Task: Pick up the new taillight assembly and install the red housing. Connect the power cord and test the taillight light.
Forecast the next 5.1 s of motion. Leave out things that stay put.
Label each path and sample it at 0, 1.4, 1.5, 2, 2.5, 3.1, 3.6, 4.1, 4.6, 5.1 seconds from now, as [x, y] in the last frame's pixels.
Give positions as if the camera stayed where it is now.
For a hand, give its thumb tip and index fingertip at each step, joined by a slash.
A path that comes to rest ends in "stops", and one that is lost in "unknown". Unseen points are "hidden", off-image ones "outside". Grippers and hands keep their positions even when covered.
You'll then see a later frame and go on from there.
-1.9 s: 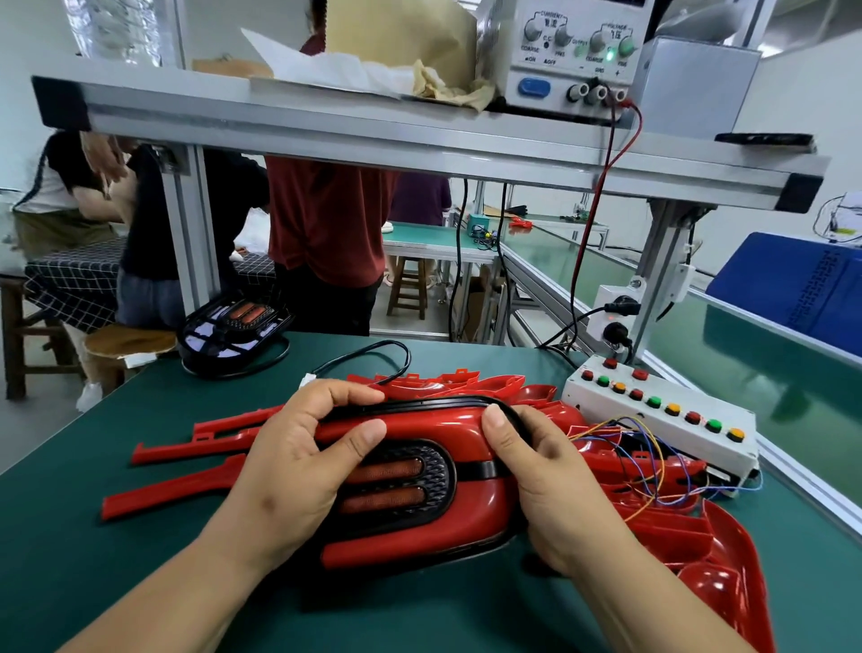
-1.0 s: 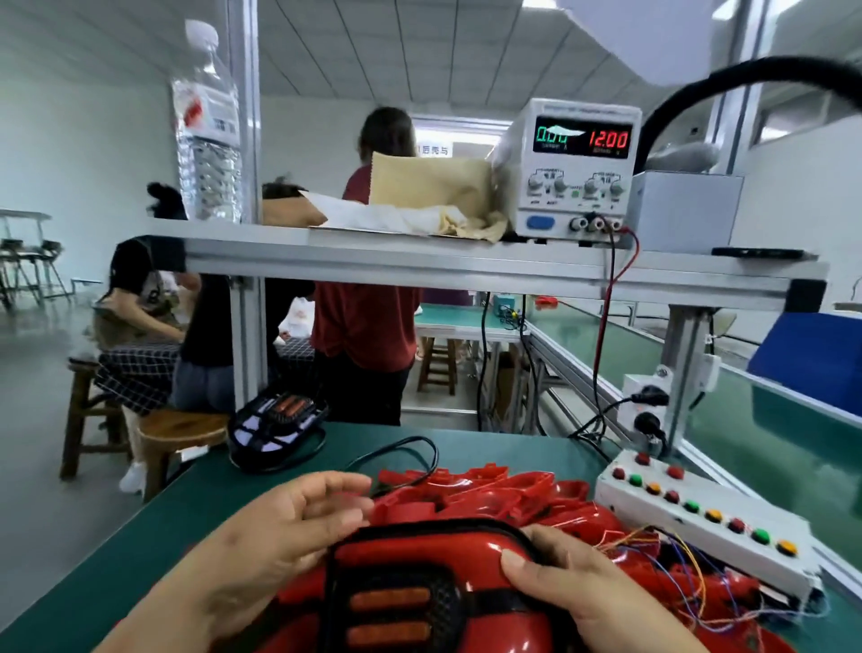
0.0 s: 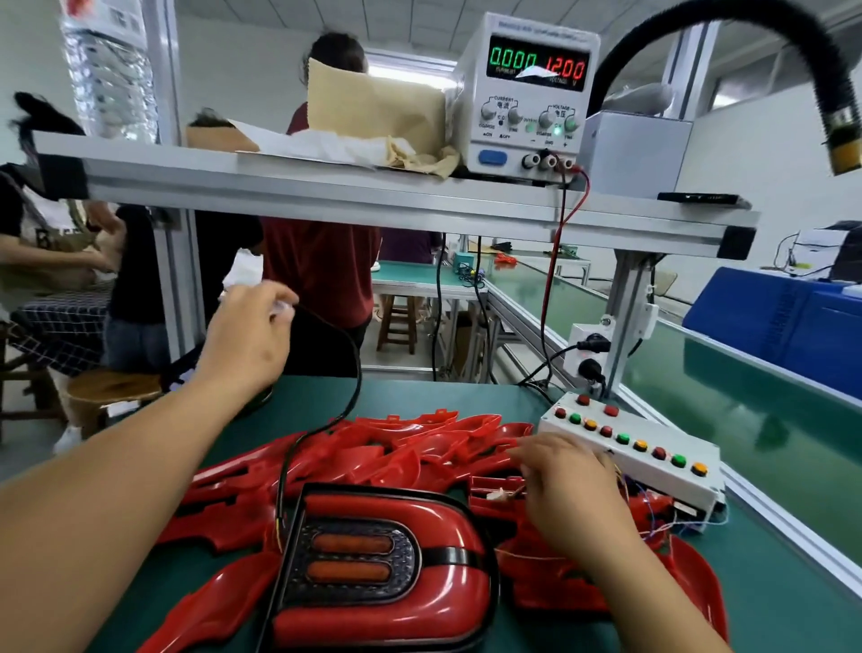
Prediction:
red and black taillight with cord: [387, 565] [387, 565] [387, 565] [387, 565] [387, 565] [385, 566] [383, 546] stops
white test connector with colored wires: [498, 495] [561, 394] [558, 394] [534, 416] [534, 420] [545, 473] hidden hidden hidden hidden
left hand: [282, 306]/[291, 301] [517, 394]/[531, 382] [517, 399]/[533, 383] [509, 418]/[523, 401] [512, 423]/[528, 403] [317, 484]/[328, 462] [307, 465]/[327, 464] stops
right hand: [525, 464]/[498, 439] [566, 398]/[556, 397] [563, 400]/[555, 400] [539, 422]/[536, 417] [550, 419]/[542, 431] [562, 470]/[561, 463] [527, 420]/[550, 435] [499, 427]/[548, 410] [493, 442]/[539, 417] [494, 434]/[543, 433]

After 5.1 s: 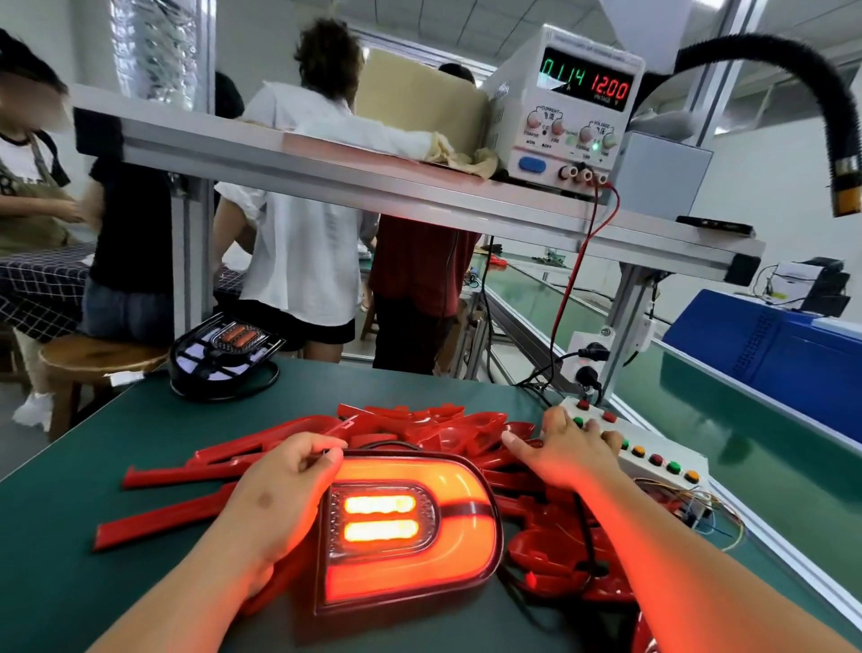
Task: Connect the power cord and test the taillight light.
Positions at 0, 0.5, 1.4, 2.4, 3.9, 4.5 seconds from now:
right hand: [503, 431]/[546, 433] [500, 439]/[546, 430] [593, 467]/[655, 458] [522, 428]/[556, 413] [515, 454]/[550, 423] [502, 456]/[531, 417]

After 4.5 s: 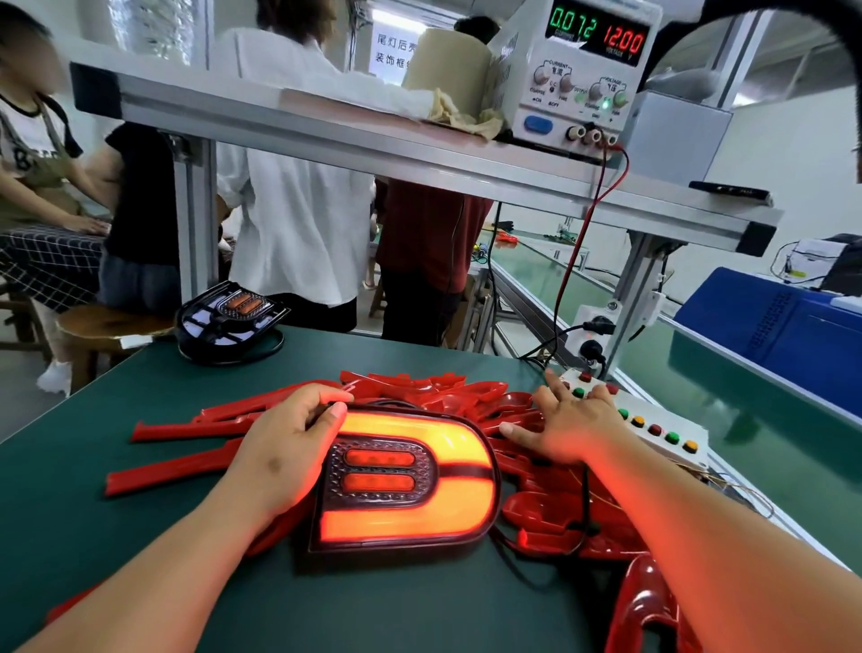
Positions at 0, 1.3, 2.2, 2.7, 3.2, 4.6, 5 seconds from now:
left hand: [337, 400]/[354, 398] [335, 401]/[354, 402] [336, 400]/[356, 402] [335, 400]/[357, 402] [335, 401]/[357, 402] [471, 308]/[472, 335] [299, 438]/[304, 448]
right hand: [500, 422]/[532, 387] [612, 440]/[605, 453] [612, 449]/[615, 449] [624, 457]/[610, 453] [611, 454]/[612, 447] [531, 416]/[527, 371] [444, 428]/[451, 414]

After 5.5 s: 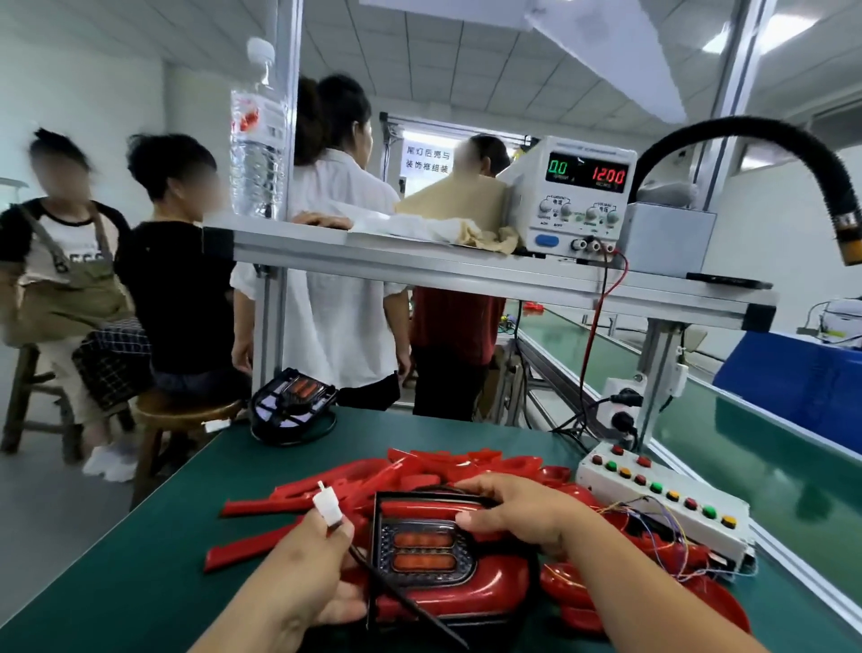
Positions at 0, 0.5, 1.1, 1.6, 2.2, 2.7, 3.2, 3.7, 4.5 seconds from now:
red and black taillight with cord: [447, 559] [542, 435] [828, 475] outside outside outside hidden hidden hidden
left hand: [344, 515]/[350, 505] [340, 424]/[350, 417] [723, 457]/[724, 431] outside [847, 420]/[849, 400] outside outside outside outside
right hand: [453, 523]/[448, 496] [575, 418]/[559, 411] [843, 486]/[778, 476] outside outside outside unknown

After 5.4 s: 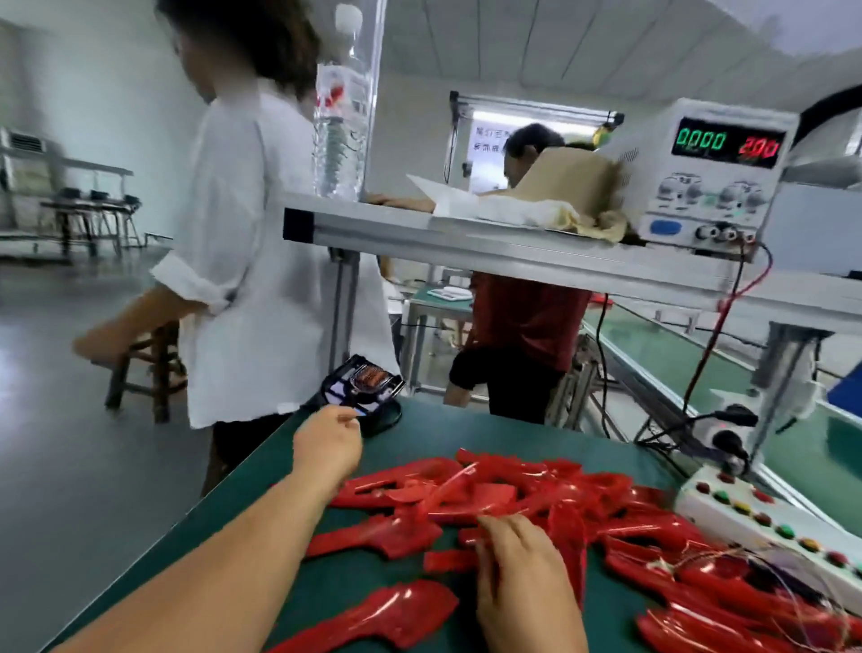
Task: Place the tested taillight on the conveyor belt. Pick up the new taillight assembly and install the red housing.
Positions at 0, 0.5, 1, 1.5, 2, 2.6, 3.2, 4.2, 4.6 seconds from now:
black taillight assembly with exposed LED board: [361, 389] [361, 389] [364, 393] [381, 367] [484, 453] [527, 575] [526, 477] [492, 506] [493, 516]
curved red housing piece: [377, 619] [377, 619] [399, 593] [436, 569] [566, 526] [574, 476] [643, 452] [528, 544] [519, 547]
left hand: [349, 423]/[355, 417] [327, 402]/[313, 416] [333, 402]/[315, 412] [341, 382]/[348, 369] [415, 431]/[420, 419] [466, 466]/[505, 487] [507, 489]/[494, 447] [452, 461]/[454, 446] [456, 470]/[459, 450]
right hand: [468, 582]/[469, 543] [448, 618]/[445, 562] [406, 613]/[388, 576] [440, 577]/[452, 542] [619, 488]/[608, 487] [618, 480]/[587, 470] [682, 469]/[658, 458] [564, 501]/[568, 477] [551, 505]/[578, 445]

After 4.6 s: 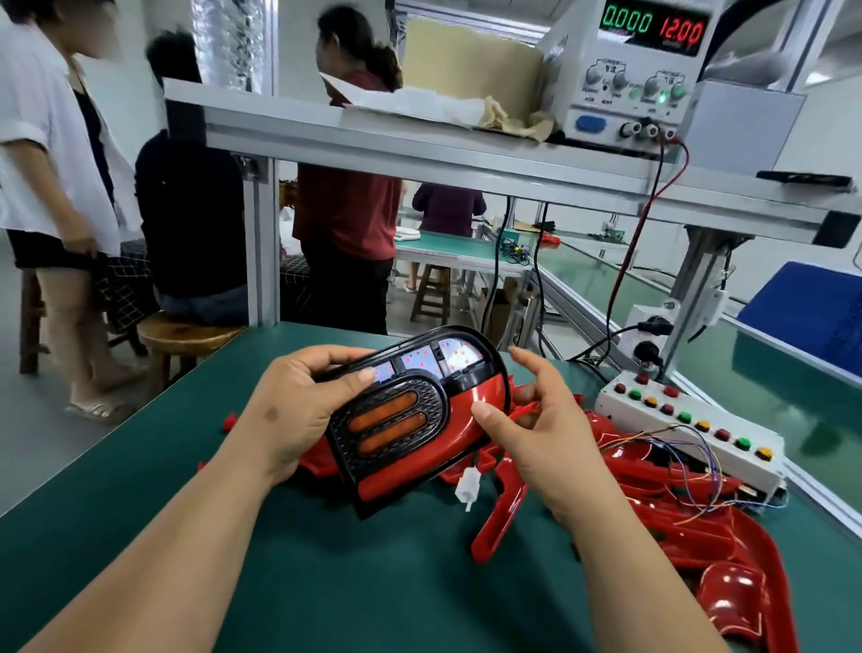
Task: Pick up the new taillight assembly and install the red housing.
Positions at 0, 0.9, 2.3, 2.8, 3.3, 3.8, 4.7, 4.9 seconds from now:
black taillight assembly with exposed LED board: [411, 415] [446, 359] [411, 389] [428, 404] [438, 437] [389, 397] [415, 419] [447, 441]
curved red housing piece: [438, 442] [446, 411] [436, 420] [450, 440] [457, 481] [414, 425] [433, 460] [464, 489]
curved red housing piece: hidden hidden [621, 552] [652, 564] [616, 420] [618, 563] [604, 538] [604, 538]
curved red housing piece: [502, 506] [502, 506] [502, 506] [502, 506] [502, 506] [502, 506] [558, 408] [530, 407]
left hand: [374, 375]/[379, 357] [414, 396]/[392, 336] [358, 347]/[407, 373] [382, 359]/[428, 388] [408, 382]/[420, 383] [355, 352]/[376, 358] [383, 370]/[392, 366] [411, 376]/[423, 387]
right hand: [471, 402]/[498, 344] [493, 402]/[491, 355] [538, 339]/[530, 327] [642, 549]/[612, 536] [637, 373]/[625, 340] [529, 524]/[559, 560] [575, 412]/[567, 423] [549, 414]/[531, 420]

